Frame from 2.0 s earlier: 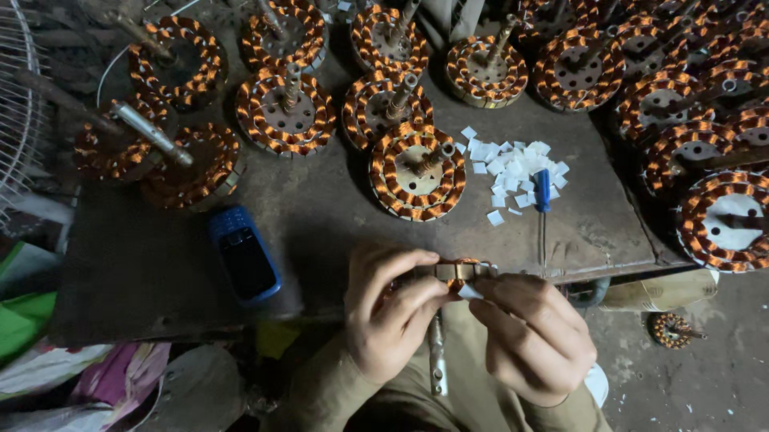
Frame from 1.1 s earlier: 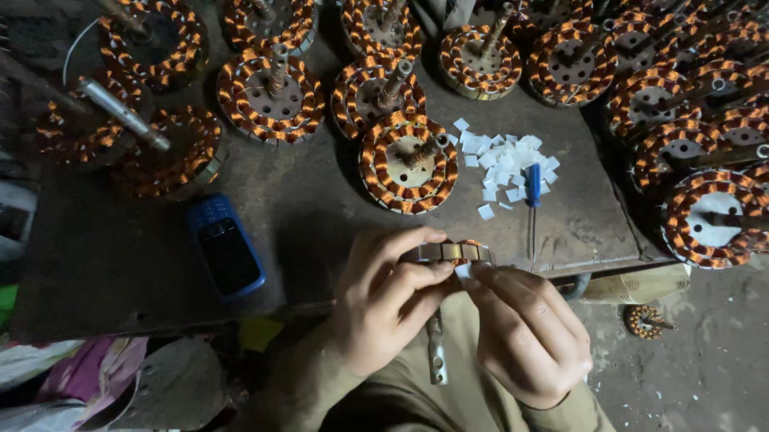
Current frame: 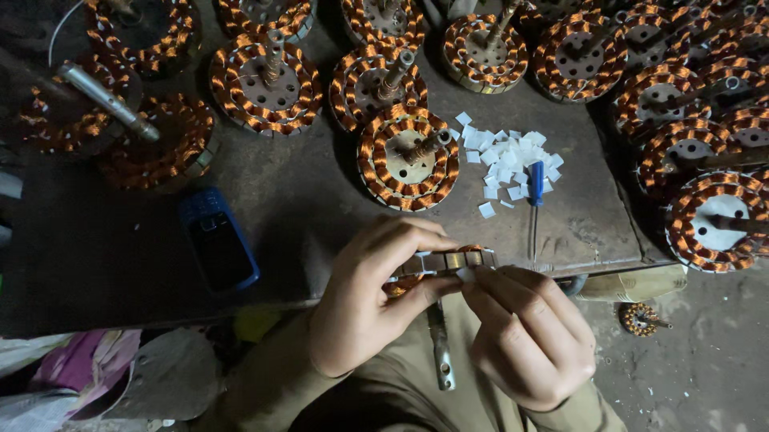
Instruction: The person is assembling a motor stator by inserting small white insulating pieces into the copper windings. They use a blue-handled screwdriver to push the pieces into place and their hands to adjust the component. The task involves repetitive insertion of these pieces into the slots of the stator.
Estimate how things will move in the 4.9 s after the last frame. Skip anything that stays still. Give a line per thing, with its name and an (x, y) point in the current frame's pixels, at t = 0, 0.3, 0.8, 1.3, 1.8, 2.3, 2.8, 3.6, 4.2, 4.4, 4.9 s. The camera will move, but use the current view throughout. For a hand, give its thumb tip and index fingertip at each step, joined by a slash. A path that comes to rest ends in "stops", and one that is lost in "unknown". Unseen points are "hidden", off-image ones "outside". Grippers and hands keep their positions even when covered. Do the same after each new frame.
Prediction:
copper-wound stator with steel shaft: (433, 265) (430, 271) (429, 275) (429, 272) (427, 249) (435, 251) (440, 262) stops
small white insulating piece: (465, 275) (471, 280) (493, 285) (482, 285) (466, 264) (473, 271) (488, 280) (469, 276) (476, 273) stops
left hand: (450, 284)/(449, 246) (450, 288)/(450, 250) (457, 296)/(437, 257) (457, 291)/(429, 261) (445, 267)/(429, 249) (430, 268)/(446, 253) (435, 283)/(451, 272) (433, 277)/(451, 268) (447, 288)/(457, 272) (447, 290)/(457, 276) (452, 284)/(452, 285)
right hand: (496, 302)/(483, 280) (505, 295)/(483, 280) (521, 274)/(529, 279) (504, 296)/(506, 293) (483, 267)/(487, 266) (499, 283)/(499, 280) (511, 294)/(520, 300) (491, 291)/(489, 286) (484, 320)/(483, 284) (490, 316)/(489, 292) (489, 329)/(484, 283)

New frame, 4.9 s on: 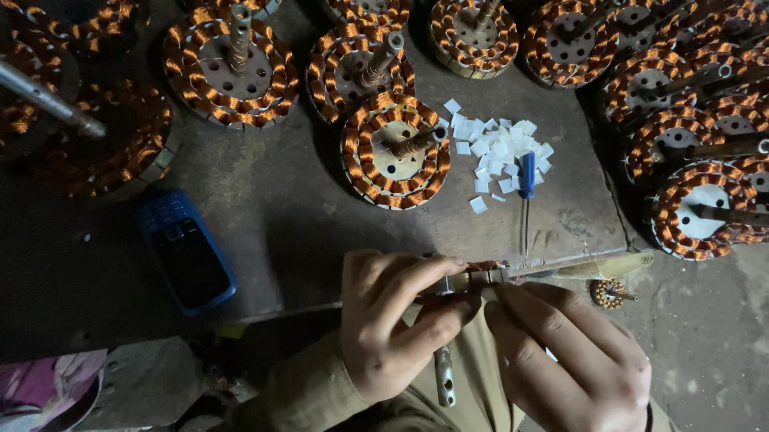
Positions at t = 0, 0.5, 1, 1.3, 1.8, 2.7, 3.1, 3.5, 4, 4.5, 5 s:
copper-wound stator with steel shaft: (445, 283) (444, 278) (449, 289) (448, 289) (452, 308) (442, 309) (453, 279) (447, 301) (564, 126) (522, 58) (518, 73)
left hand: (465, 308)/(465, 310) (432, 292)/(431, 284) (448, 299)/(467, 257) (469, 309)/(454, 259) (489, 334)/(460, 278) (468, 349)/(444, 272) (452, 280)/(429, 258) (382, 266)/(390, 250) (393, 254)/(388, 224) (373, 240)/(370, 226) (369, 243)/(367, 230)
right hand: (504, 353)/(501, 307) (493, 316)/(486, 293) (510, 324)/(502, 308) (492, 330)/(488, 298) (463, 346)/(475, 274) (445, 374)/(474, 274) (529, 360)/(517, 232) (421, 401)/(469, 346) (606, 77)/(601, 77) (556, 23)/(553, 28) (547, 36)/(546, 46)

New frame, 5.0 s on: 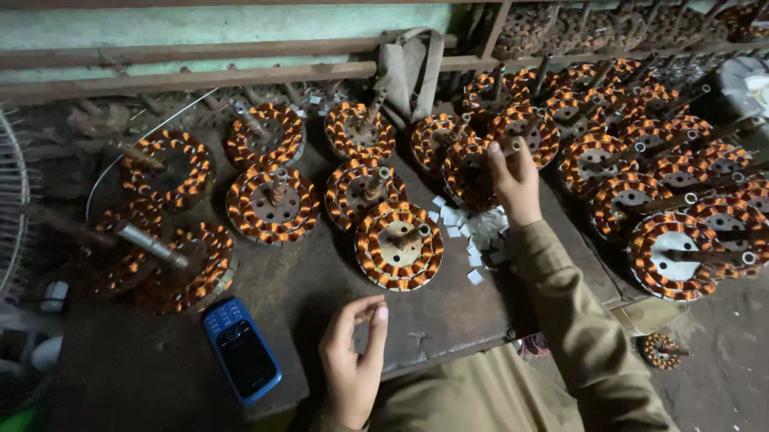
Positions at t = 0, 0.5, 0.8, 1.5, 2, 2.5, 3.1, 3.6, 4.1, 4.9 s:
copper-wound stator with rusty shaft: (120, 246) (120, 246) (120, 246) (120, 246) (120, 246) (120, 246) (117, 231) (7, 252) (376, 360) (379, 327)
left hand: (381, 312)/(378, 302) (200, 382)/(186, 365) (151, 324)/(134, 312) (166, 330)/(162, 292) (110, 296)/(78, 272) (111, 259)/(81, 242) (52, 203)/(68, 210) outside (297, 321)/(333, 326) (348, 286)/(368, 302)
right hand: (494, 146)/(496, 152) (558, 262)/(570, 243) (429, 341)/(421, 336) (408, 343)/(415, 347) (408, 346)/(413, 348) (408, 350)/(414, 349) (404, 347)/(413, 350) (407, 337)/(412, 342) (411, 394)/(406, 294) (414, 315)/(405, 293)

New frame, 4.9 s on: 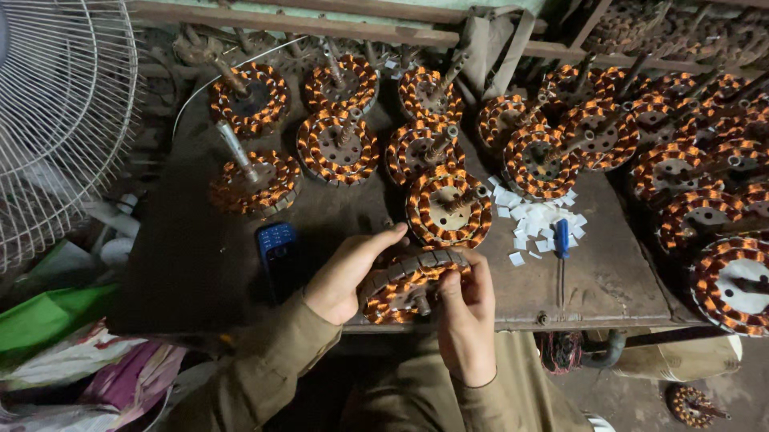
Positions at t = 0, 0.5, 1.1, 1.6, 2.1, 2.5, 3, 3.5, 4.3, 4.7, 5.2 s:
small white insulating piece: hidden hidden hidden (515, 285) (449, 298) (440, 299) (441, 302) (435, 297) (436, 293) (434, 291) (443, 289)
left hand: (398, 229)/(412, 249) (407, 273)/(402, 242) (419, 292)/(393, 265) (433, 306)/(417, 287) (433, 307)/(416, 290) (427, 308)/(416, 293) (433, 311)/(414, 292) (428, 309)/(415, 293) (427, 308)/(416, 273) (426, 307)/(422, 274) (433, 305)/(414, 266)
right hand: (453, 271)/(448, 251) (444, 266)/(444, 247) (521, 261)/(520, 250) (514, 300)/(522, 286) (469, 310)/(470, 299) (467, 318)/(456, 302) (473, 321)/(454, 303) (457, 327)/(450, 303) (467, 317)/(446, 287) (460, 328)/(442, 289) (480, 314)/(451, 282)

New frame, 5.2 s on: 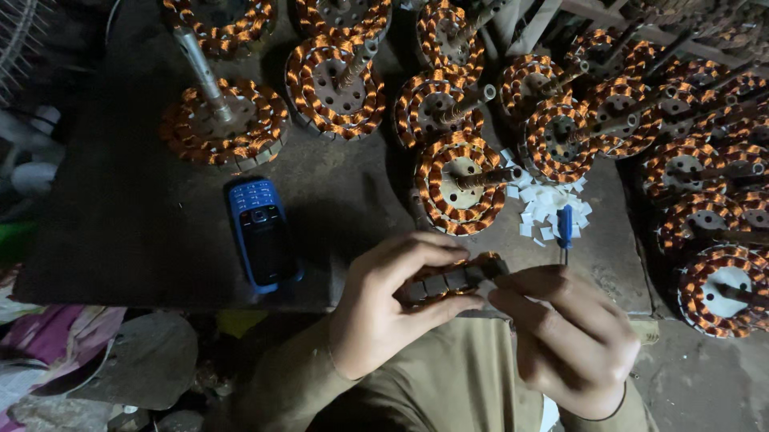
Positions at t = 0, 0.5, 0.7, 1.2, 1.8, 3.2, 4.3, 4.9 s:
copper-wound stator with rusty shaft: (449, 281) (450, 282) (451, 280) (450, 279) (443, 280) hidden (486, 271) (484, 269)
small white insulating piece: (485, 289) (485, 291) (486, 289) (485, 290) (468, 299) hidden (519, 294) (511, 289)
left hand: (473, 307)/(457, 259) (466, 310)/(459, 264) (469, 307)/(458, 262) (470, 306)/(458, 261) (460, 311)/(438, 262) (328, 309)/(319, 296) (477, 292)/(486, 281) (481, 291)/(490, 280)
right hand: (526, 321)/(502, 285) (514, 336)/(500, 290) (521, 336)/(503, 289) (530, 333)/(505, 291) (494, 315)/(490, 304) unknown

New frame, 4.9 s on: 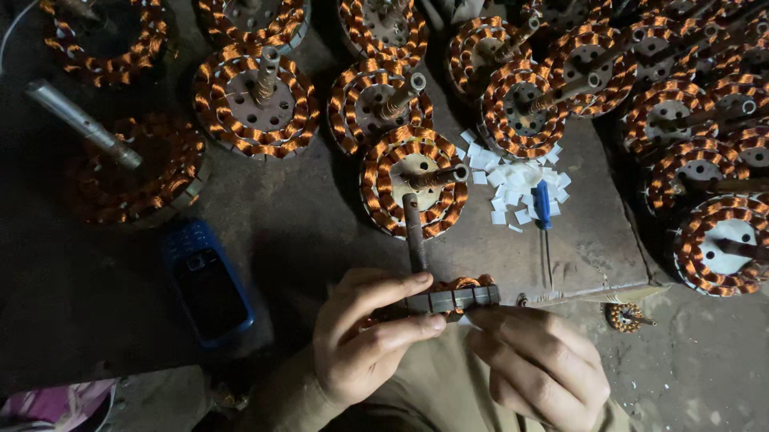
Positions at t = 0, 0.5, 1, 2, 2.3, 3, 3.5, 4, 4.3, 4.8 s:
copper-wound stator with rusty shaft: (433, 301) (435, 301) (432, 302) (421, 309) (410, 317) (422, 368) (435, 366) (380, 318) (367, 304) (350, 290)
blue-handled screwdriver: (544, 226) (544, 226) (544, 226) (544, 226) (544, 226) (544, 226) (544, 213) (632, 283) (566, 321) (500, 287)
small white insulating piece: (466, 319) (470, 325) (469, 323) (525, 303) (503, 288) (462, 259) stops
left hand: (436, 324)/(437, 318) (434, 322)/(440, 319) (436, 323)/(442, 317) (422, 335)/(420, 332) (442, 350)/(428, 337) (452, 384)/(442, 341) (467, 378)/(451, 354) (413, 323)/(386, 313) (401, 307)/(369, 298) (384, 295)/(347, 282)
right hand: (482, 338)/(491, 331) (488, 344)/(481, 332) (496, 332)/(491, 324) (539, 318)/(551, 314) (548, 312)/(548, 304) (559, 306)/(570, 303) (533, 215)/(559, 217) (624, 286)/(646, 255) (584, 326)/(582, 307) (518, 278)/(506, 271)

